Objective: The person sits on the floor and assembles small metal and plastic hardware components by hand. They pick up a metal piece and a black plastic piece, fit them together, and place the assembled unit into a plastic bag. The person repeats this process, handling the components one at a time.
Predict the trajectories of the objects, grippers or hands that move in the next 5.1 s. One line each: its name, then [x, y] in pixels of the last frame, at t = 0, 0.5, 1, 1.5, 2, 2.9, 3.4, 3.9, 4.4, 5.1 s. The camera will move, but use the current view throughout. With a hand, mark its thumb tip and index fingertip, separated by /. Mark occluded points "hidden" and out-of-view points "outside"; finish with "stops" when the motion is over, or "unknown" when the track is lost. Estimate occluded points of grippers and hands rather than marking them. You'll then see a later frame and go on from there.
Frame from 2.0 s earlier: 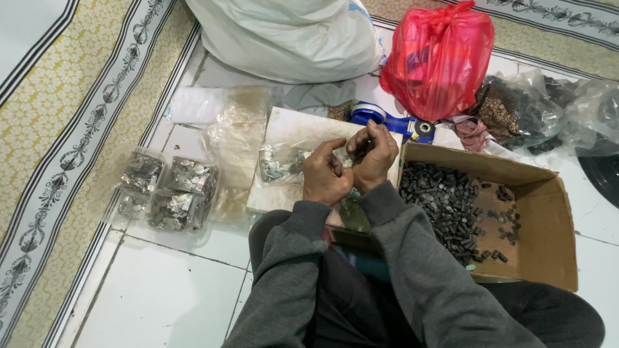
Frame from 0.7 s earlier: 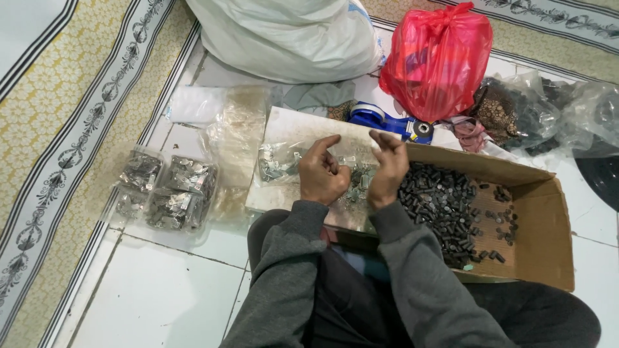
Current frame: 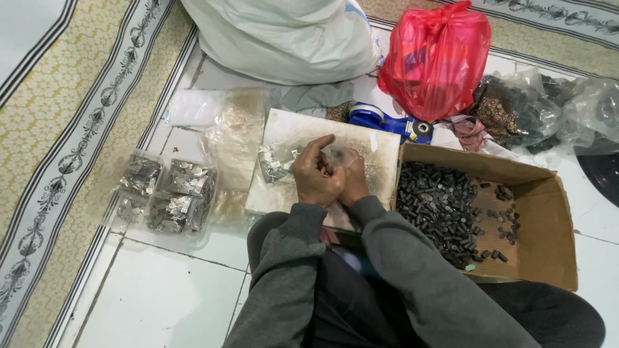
clear plastic bag of metal pieces: [282, 162] [286, 161] [287, 161] [288, 160] [287, 162] [286, 163] [283, 161] [274, 139] [274, 158] [266, 182]
pile of flat silver metal pieces: [349, 185] [349, 185] [349, 185] [349, 185] [349, 185] [349, 185] [349, 185] [349, 185] [349, 185] [329, 169]
handful of silver metal pieces: hidden [356, 161] [374, 159] [381, 142] [359, 152] hidden hidden hidden hidden hidden
left hand: [333, 168]/[332, 134] [338, 166]/[339, 136] [340, 169]/[342, 140] [340, 168]/[343, 138] [341, 169]/[341, 138] [341, 168]/[342, 138] [327, 149]/[326, 130] [242, 104]/[262, 94] [238, 136]/[241, 106] [260, 150]/[270, 144]
right hand: [324, 171]/[329, 165] [367, 142]/[358, 150] [395, 140]/[386, 148] [392, 118]/[385, 130] [368, 131]/[363, 139] [373, 147]/[348, 134] [342, 146]/[345, 147] [296, 102]/[294, 87] [329, 129]/[340, 116] [323, 180]/[339, 154]

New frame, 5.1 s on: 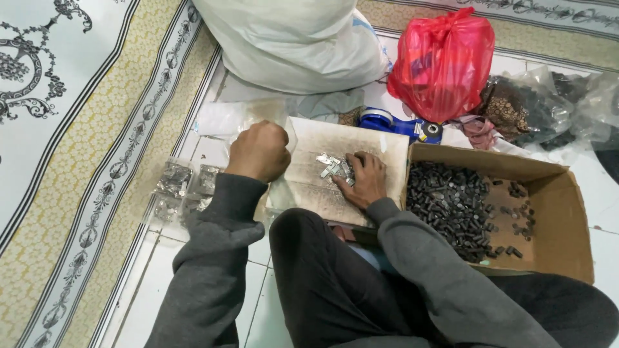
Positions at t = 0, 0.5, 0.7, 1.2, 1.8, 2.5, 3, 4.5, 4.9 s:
clear plastic bag of metal pieces: [280, 179] [308, 154] [310, 155] [318, 144] [330, 145] [331, 148] [332, 146] [325, 146] [322, 143]
left hand: [275, 151]/[284, 146] [296, 154]/[307, 131] [299, 158]/[308, 138] [305, 147]/[309, 121] [321, 156]/[324, 121] [323, 156]/[327, 126] [323, 156]/[330, 124] [323, 154]/[325, 127] [313, 150]/[317, 126]
right hand: [334, 179]/[347, 155] [314, 149]/[330, 104] [313, 145]/[323, 115] [349, 175]/[368, 147] [340, 162]/[354, 166] [396, 130]/[380, 147] [396, 132]/[385, 147] [358, 116]/[339, 118] [394, 114]/[365, 110]

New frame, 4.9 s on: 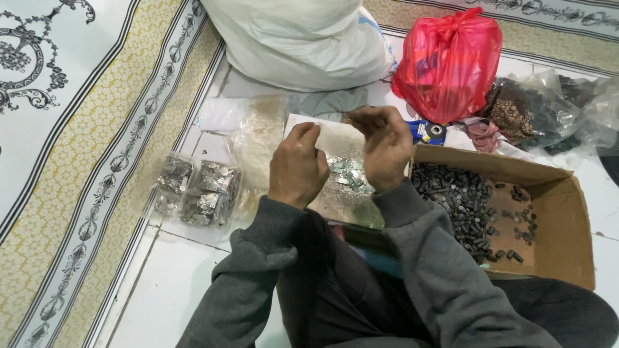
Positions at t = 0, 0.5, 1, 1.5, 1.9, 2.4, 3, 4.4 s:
clear plastic bag of metal pieces: [324, 145] [318, 146] [322, 145] [327, 145] [329, 146] [285, 161] [283, 166] [282, 171]
pile of flat silver metal pieces: [347, 174] [339, 169] [332, 164] [350, 173] [350, 173] [350, 173] [350, 173] hidden
handful of silver metal pieces: hidden hidden hidden [355, 162] [366, 162] [395, 152] [393, 131] hidden
left hand: [314, 152]/[319, 128] [308, 148]/[314, 127] [311, 149]/[316, 128] [319, 151]/[323, 130] [321, 152]/[326, 131] [324, 154]/[330, 134] [327, 157]/[331, 133] [329, 168]/[329, 140]
right hand: [398, 117]/[369, 112] [325, 188]/[356, 151] [326, 169]/[331, 160] [344, 152]/[346, 158] [372, 138]/[370, 151] [400, 134]/[396, 146] [395, 96]/[393, 112] [363, 122]/[361, 139]

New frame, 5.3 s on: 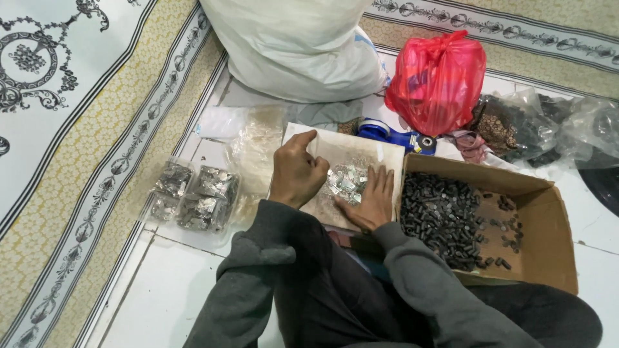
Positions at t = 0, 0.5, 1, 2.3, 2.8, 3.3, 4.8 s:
clear plastic bag of metal pieces: [317, 150] [321, 152] [323, 156] [290, 169] [290, 170] [289, 171] [321, 156]
pile of flat silver metal pieces: [346, 182] [336, 176] hidden [349, 194] [349, 194] [349, 194] [337, 179]
handful of silver metal pieces: hidden hidden [339, 177] [357, 155] hidden hidden hidden
left hand: [315, 160]/[314, 131] [317, 163]/[316, 135] [320, 166]/[320, 140] [336, 172]/[336, 146] [337, 174]/[337, 148] [333, 173]/[334, 145] [322, 165]/[320, 139]
right hand: [333, 201]/[371, 168] [328, 175]/[325, 164] [331, 170]/[337, 176] [366, 138]/[359, 149] [359, 157]/[344, 154] [330, 207]/[335, 143] [334, 182]/[339, 179]

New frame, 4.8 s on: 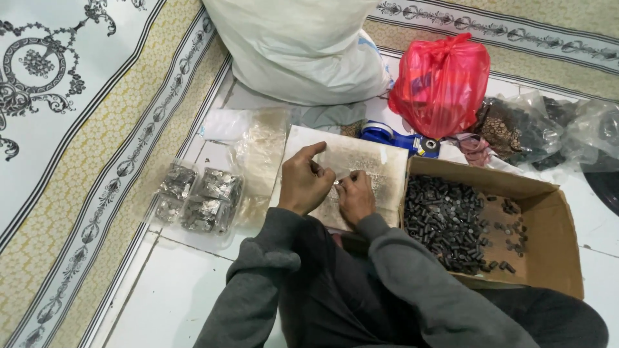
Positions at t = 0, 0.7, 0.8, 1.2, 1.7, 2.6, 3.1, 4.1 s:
clear plastic bag of metal pieces: [326, 161] [288, 175] [288, 175] [292, 175] [294, 177] [290, 178] [290, 172] [292, 173]
pile of flat silver metal pieces: [341, 184] [355, 197] stops
pinch of flat metal pieces: hidden [356, 182] [358, 180] [369, 156] [344, 164] hidden hidden hidden
left hand: [326, 171]/[324, 145] [332, 177]/[331, 150] [332, 177]/[331, 150] [340, 178]/[338, 151] [341, 180]/[341, 153] [331, 179]/[329, 150] [333, 178]/[331, 150] [337, 178]/[335, 150]
right hand: [337, 187]/[342, 183] [354, 188]/[356, 180] [357, 184]/[361, 175] [369, 162]/[374, 150] [344, 172]/[339, 163] [327, 198]/[332, 174] [346, 198]/[351, 183] [364, 167]/[373, 184]

